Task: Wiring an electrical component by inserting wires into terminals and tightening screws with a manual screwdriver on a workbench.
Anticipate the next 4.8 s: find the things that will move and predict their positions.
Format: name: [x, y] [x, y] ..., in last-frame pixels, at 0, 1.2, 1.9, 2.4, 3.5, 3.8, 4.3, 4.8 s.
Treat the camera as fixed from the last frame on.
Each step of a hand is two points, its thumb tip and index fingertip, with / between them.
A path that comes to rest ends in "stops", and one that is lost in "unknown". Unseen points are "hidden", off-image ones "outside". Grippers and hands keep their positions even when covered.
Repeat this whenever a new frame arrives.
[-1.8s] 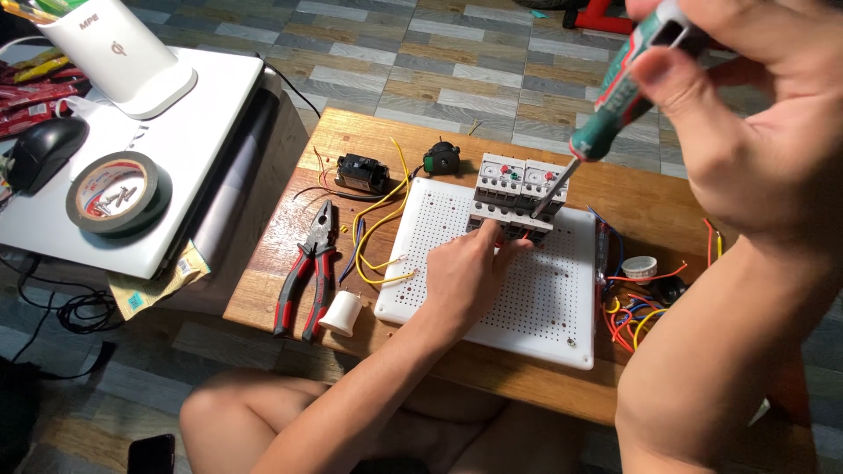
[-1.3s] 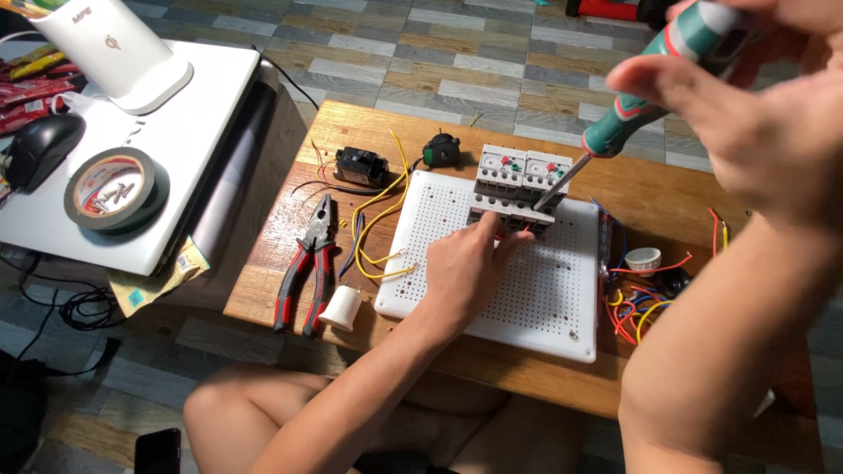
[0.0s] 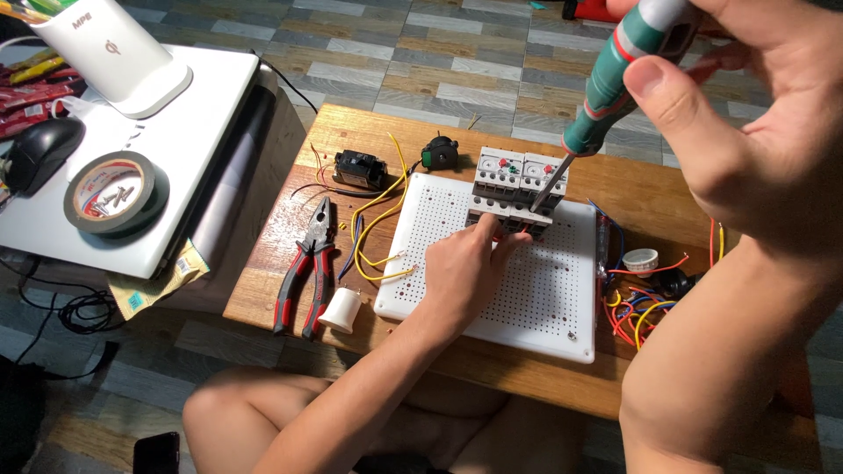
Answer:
right hand: [635, 59]/[619, 31] [658, 24]/[651, 7] [649, 11]/outside [646, 18]/[724, 9] [617, 31]/[675, 26] [654, 44]/[645, 25] [653, 28]/[675, 30] [643, 18]/[693, 17]

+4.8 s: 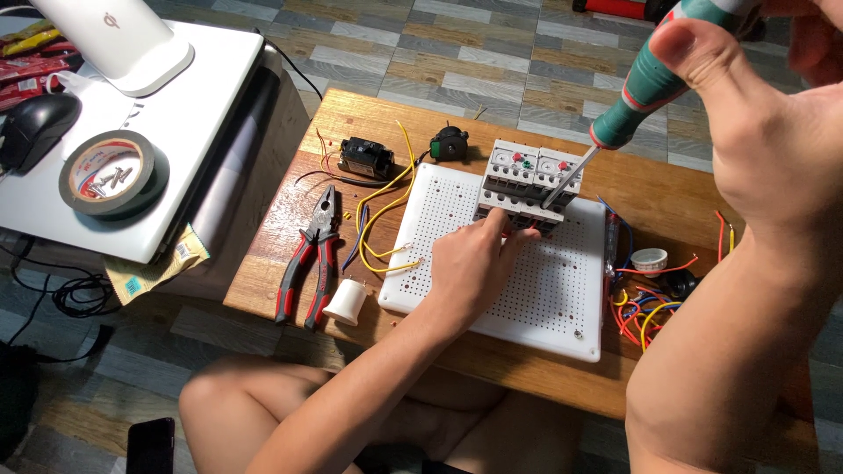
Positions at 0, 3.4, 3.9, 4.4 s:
green and red screwdriver: [624, 115] hidden hidden [837, 171]
short red wire: hidden [499, 253] [488, 241] [517, 246]
left hand: [537, 234]/[501, 238] [488, 274]/[489, 271] [494, 262]/[487, 233] [505, 261]/[508, 233]

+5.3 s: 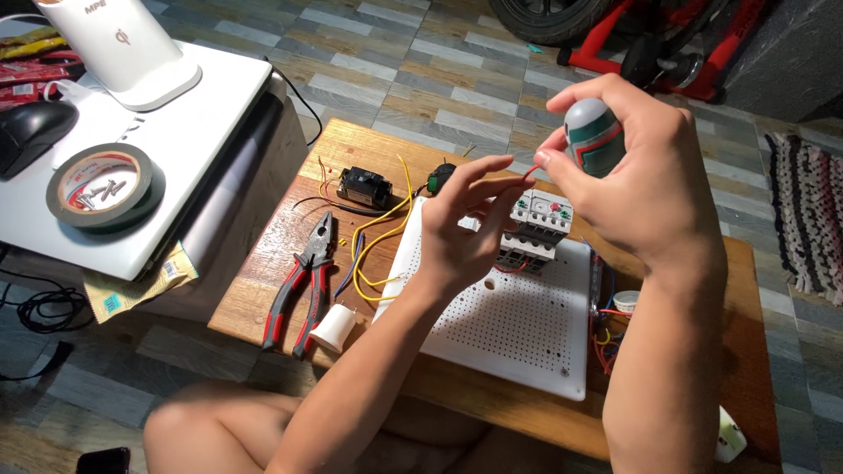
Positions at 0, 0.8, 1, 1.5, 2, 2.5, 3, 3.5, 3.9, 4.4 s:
green and red screwdriver: [595, 142] [627, 140] [622, 142] [620, 142] [630, 165] [601, 178] [612, 176] [613, 170] [767, 161] [794, 182]
short red wire: [529, 172] [535, 167] [533, 170] [531, 173] [547, 203] [539, 205] [544, 202] [537, 216] [516, 227] [499, 257]
left hand: [516, 194]/[508, 164] [514, 196]/[505, 183] [508, 194]/[510, 187] [510, 201]/[510, 203] [538, 235]/[538, 228] [530, 217]/[528, 225] [529, 220]/[528, 222] [538, 232]/[528, 227] [523, 244]/[509, 227] [502, 283]/[514, 276]
right hand: [546, 152]/[553, 117] [567, 148]/[581, 122] [564, 150]/[576, 125] [559, 148]/[587, 126] [564, 179]/[588, 163] [554, 197]/[554, 173] [567, 192]/[564, 166] [563, 186]/[568, 167] [699, 88]/[761, 90] [730, 95]/[792, 104]

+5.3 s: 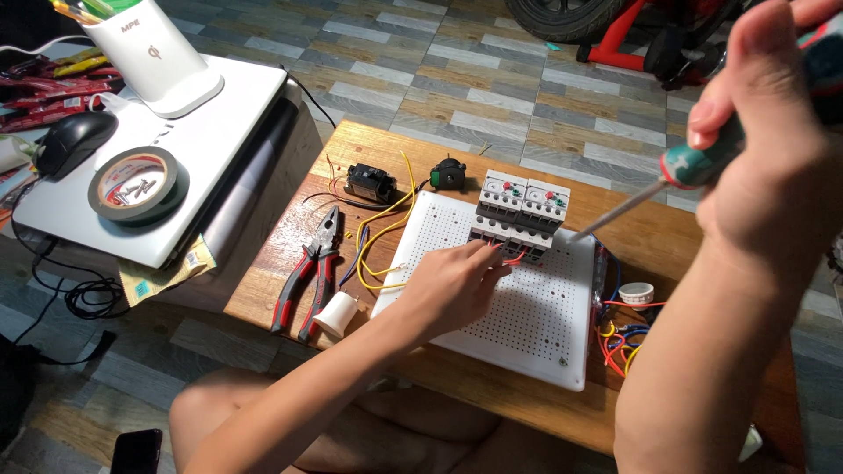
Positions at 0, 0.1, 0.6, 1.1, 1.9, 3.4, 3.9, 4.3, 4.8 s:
green and red screwdriver: [705, 155] [682, 150] [595, 138] [560, 138] [575, 132] [581, 133] [570, 131] [578, 131] [588, 134]
short red wire: [494, 245] [515, 256] stops
right hand: [761, 20]/[766, 18] [720, 19]/[738, 25] [600, 35]/[634, 54] [604, 45]/[608, 48] [633, 64]/[657, 21] [609, 54]/[643, 26] [604, 55]/[634, 37] [604, 51]/[649, 35] [621, 54]/[636, 20]

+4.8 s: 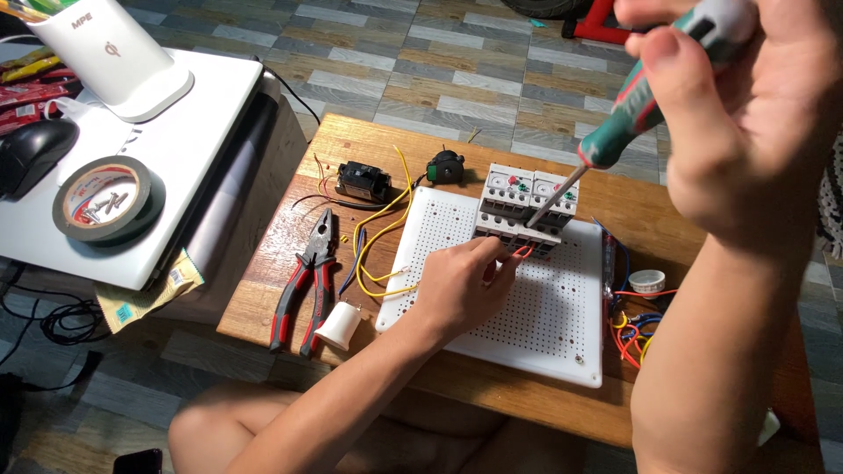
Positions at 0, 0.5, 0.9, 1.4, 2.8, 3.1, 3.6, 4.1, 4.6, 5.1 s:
left hand: [513, 259]/[497, 270] [512, 259]/[498, 268] [513, 259]/[498, 269] [513, 259]/[498, 269] [513, 252]/[494, 266] [521, 250]/[499, 266] [515, 255]/[503, 256] [531, 255]/[512, 258] [538, 257]/[511, 253] [535, 256]/[506, 253]
right hand: [658, 39]/outside [657, 35]/[692, 18] [642, 62]/[698, 9] [704, 54]/[683, 17] [643, 34]/[653, 35] [636, 41]/[646, 39] [640, 43]/[647, 49] [654, 55]/[650, 45] [648, 49]/[690, 31] [655, 45]/[726, 8]

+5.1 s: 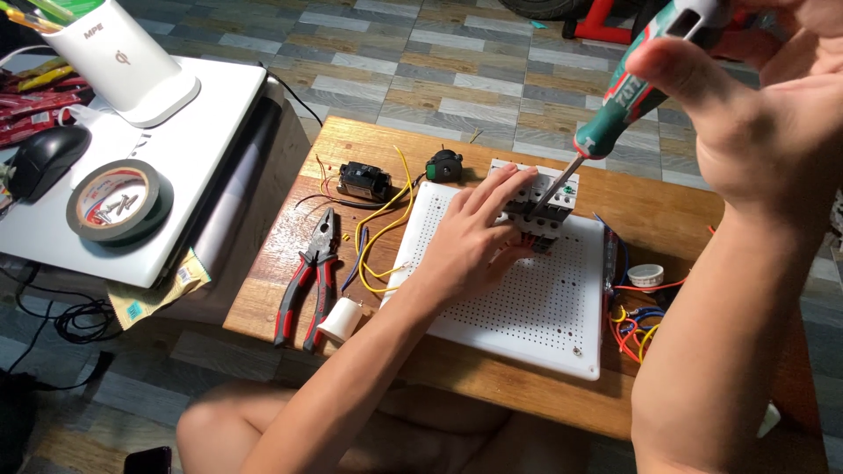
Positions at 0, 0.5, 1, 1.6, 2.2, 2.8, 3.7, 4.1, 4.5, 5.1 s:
right hand: [643, 38]/outside [660, 42]/outside [640, 58]/outside [625, 51]/outside [655, 42]/[693, 1] [620, 73]/[679, 16] [667, 52]/[659, 39] [647, 56]/[648, 34] [639, 60]/[646, 38] [647, 46]/[639, 26]

